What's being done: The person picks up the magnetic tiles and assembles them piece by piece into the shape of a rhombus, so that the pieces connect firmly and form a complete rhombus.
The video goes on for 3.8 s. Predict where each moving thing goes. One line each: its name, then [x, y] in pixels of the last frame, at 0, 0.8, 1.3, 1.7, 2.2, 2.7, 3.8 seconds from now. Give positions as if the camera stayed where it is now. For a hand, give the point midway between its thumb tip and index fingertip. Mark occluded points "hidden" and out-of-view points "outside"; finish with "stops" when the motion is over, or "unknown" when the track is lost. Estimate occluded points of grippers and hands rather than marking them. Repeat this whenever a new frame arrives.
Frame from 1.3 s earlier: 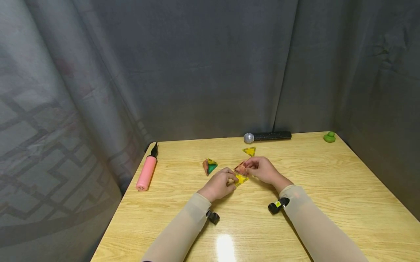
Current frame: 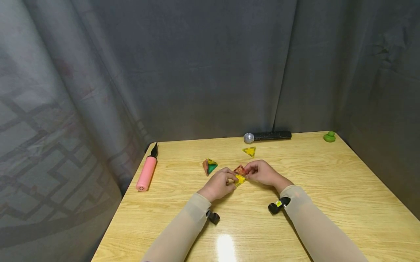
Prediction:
right hand: [247, 177] [247, 174] [254, 165] [260, 159] [259, 153] [256, 152] [256, 155]

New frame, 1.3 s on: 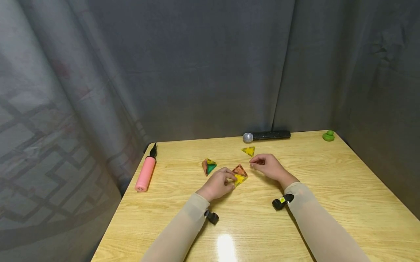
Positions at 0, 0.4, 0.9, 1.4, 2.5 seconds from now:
right hand: [254, 165] [259, 158] [258, 153] [255, 152] [255, 155]

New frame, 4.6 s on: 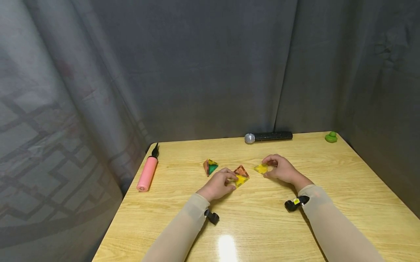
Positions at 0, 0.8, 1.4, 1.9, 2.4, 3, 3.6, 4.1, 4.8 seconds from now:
yellow triangular magnetic tile: [261, 169] [263, 166] [262, 166] [261, 164] [258, 164] [255, 166] [252, 170] [249, 173] [246, 176]
right hand: [267, 170] [269, 164] [269, 163] [268, 163] [265, 165] [263, 166] [259, 169] [255, 171] [253, 174]

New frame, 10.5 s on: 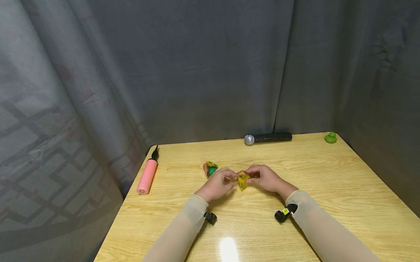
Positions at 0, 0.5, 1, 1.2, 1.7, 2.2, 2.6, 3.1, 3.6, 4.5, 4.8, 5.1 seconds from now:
yellow triangular magnetic tile: [241, 183] [245, 179] [248, 176] [249, 175] [249, 176] [249, 175] [249, 175] [248, 176] [247, 178] [243, 182] stops
red triangular magnetic tile: [242, 175] [247, 171] [249, 169] [250, 168] [251, 168] [251, 168] [251, 168] [250, 169] [248, 170] [244, 174] stops
yellow triangular magnetic tile: [244, 180] [247, 177] [249, 174] [250, 173] [250, 173] [250, 173] [250, 173] [249, 174] [248, 176] [244, 180] stops
red, green and yellow magnetic tile pyramid: [210, 169] [210, 169] [210, 169] [210, 169] [210, 169] [210, 171] [211, 172] [213, 173] [219, 175] [226, 179] [228, 180] [230, 180]
left hand: [240, 182] [229, 166] [215, 161] [212, 161] [211, 166] [212, 170] [212, 173] [215, 175] [220, 176] [227, 179] [229, 180] [231, 181]
right hand: [248, 179] [252, 176] [255, 173] [256, 172] [256, 172] [256, 173] [256, 172] [256, 172] [254, 174] [251, 179] stops

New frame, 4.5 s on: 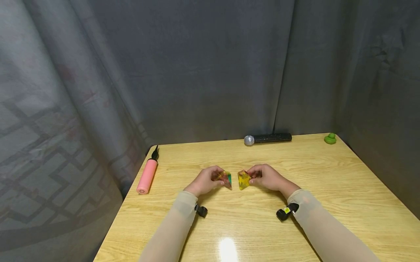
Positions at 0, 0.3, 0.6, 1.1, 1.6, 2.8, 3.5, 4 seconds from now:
red, green and yellow magnetic tile pyramid: [226, 179] [228, 180] [230, 181] [232, 181] [231, 181] [232, 182] [233, 181] [234, 179]

